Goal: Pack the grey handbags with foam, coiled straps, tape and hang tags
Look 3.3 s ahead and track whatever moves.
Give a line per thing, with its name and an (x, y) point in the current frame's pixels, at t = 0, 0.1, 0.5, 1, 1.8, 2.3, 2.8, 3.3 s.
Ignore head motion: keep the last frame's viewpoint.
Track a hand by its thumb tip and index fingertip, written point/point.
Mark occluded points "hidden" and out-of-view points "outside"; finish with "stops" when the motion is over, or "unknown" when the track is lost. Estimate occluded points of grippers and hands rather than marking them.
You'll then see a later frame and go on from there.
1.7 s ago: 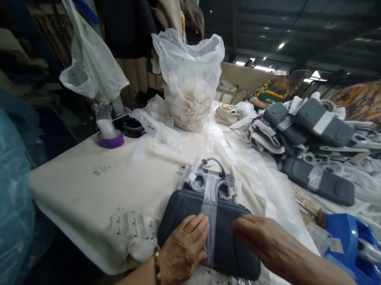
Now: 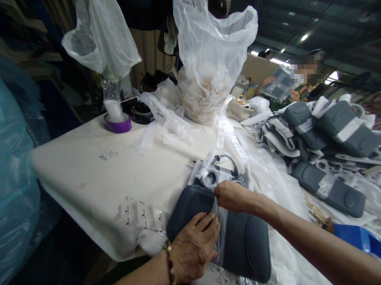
grey handbag with wrapped handles: (219, 223) (219, 223) (219, 223) (219, 223) (219, 223) (222, 219) (227, 220) (222, 214)
left hand: (222, 253)/(221, 227) (222, 253)/(221, 228) (221, 253)/(221, 228) (222, 252)/(220, 229) (220, 253)/(223, 228) (210, 234)/(218, 229) (206, 211)/(215, 207) (215, 183)/(210, 166)

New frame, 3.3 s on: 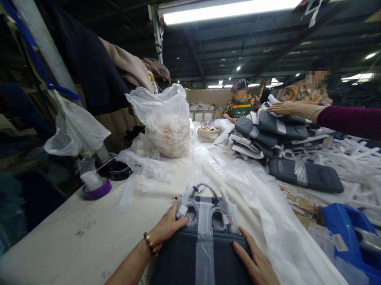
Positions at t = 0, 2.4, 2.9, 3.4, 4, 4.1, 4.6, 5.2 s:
grey handbag with wrapped handles: (204, 249) hidden (225, 267) stops
hang tag with string: hidden (330, 190) (291, 194) (265, 223) (250, 263) (247, 263) (223, 202) (231, 222)
right hand: (238, 242)/(236, 227) (325, 162)/(331, 171) (308, 166)/(312, 171) (272, 183)/(271, 186) (268, 170)/(269, 175) (269, 172)/(270, 176) (271, 182)/(270, 186) (279, 182)/(277, 185)

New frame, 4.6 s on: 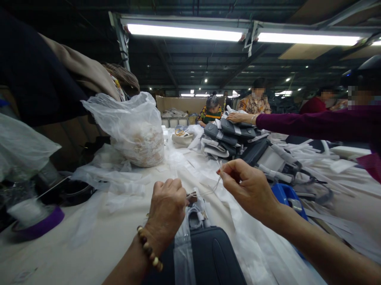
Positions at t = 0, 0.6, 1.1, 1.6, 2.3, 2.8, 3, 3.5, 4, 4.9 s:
hang tag with string: (191, 198) (200, 214) (218, 224) (216, 225) (217, 225) (223, 225) (220, 224) (219, 224) (220, 229) (226, 224)
left hand: (185, 198)/(184, 202) (195, 219)/(191, 220) (208, 230)/(202, 216) (222, 204)/(227, 206) (218, 206)/(222, 208) (218, 206)/(219, 211) (219, 208)/(220, 212) (218, 216)/(221, 216) (223, 208)/(220, 219) (201, 184)/(200, 197)
right hand: (223, 173)/(224, 176) (229, 172)/(228, 174) (226, 179)/(227, 184) (221, 185)/(223, 189) (218, 185)/(221, 188) (217, 189)/(220, 191) (218, 190)/(221, 193) (219, 189)/(222, 193) (217, 196)/(220, 200) (210, 196)/(210, 207)

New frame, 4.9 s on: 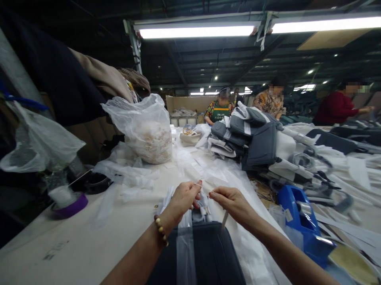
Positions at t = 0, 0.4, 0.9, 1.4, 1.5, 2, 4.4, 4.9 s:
hang tag with string: (225, 219) (220, 192) (192, 191) (190, 191) (189, 192) (187, 192) hidden (196, 189)
left hand: (202, 181)/(202, 194) (188, 182)/(190, 184) (194, 187)/(192, 183) (191, 195)/(192, 194) (190, 195)/(190, 194) (191, 194)/(187, 197) unknown
right hand: (210, 193)/(211, 203) (205, 176)/(206, 181) (191, 188)/(192, 189) (198, 182)/(195, 186) (195, 179)/(195, 184) (196, 178)/(192, 181) unknown

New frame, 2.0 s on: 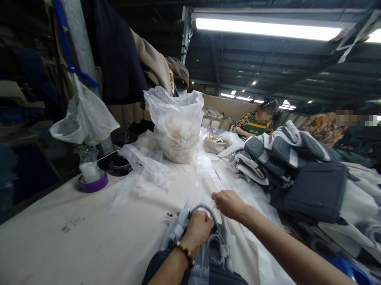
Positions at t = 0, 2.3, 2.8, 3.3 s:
hang tag with string: (208, 217) hidden (220, 218) (221, 209)

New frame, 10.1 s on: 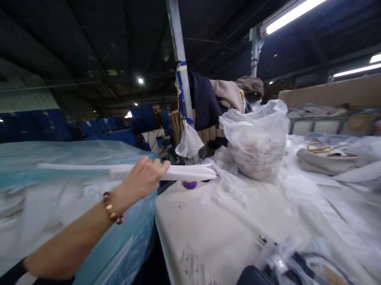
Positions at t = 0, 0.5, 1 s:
grey handbag with wrapped handles: (286, 273) (286, 273) outside
bunch of white foam strips: (161, 172) (227, 201) (223, 204)
left hand: (156, 170)/(164, 171) (229, 206)/(225, 193) (219, 191)/(219, 191)

